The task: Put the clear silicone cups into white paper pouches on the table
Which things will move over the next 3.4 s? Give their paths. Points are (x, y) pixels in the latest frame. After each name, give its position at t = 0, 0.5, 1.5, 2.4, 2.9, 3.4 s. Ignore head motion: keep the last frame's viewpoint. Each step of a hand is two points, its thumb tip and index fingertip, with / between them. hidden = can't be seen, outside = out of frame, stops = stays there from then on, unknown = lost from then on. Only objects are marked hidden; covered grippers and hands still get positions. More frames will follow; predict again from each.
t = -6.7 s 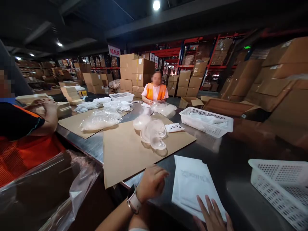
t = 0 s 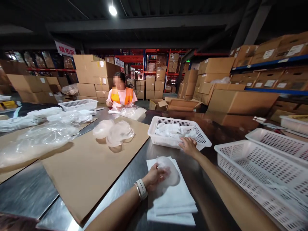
clear silicone cup: (168, 171) (168, 170) (177, 167) (173, 168) (182, 157) (170, 174)
white paper pouch: (171, 187) (171, 187) (164, 166) (164, 165) (165, 165) (162, 163)
left hand: (167, 172)/(165, 165) (167, 169)/(162, 162) (162, 179)/(165, 179) (160, 173)/(159, 177) (160, 175)/(161, 177) (158, 171)/(166, 161)
right hand: (180, 143)/(179, 140) (172, 150)/(173, 140) (180, 174)/(178, 173) (177, 176)/(173, 174) (184, 165)/(183, 165) (177, 188)/(170, 186)

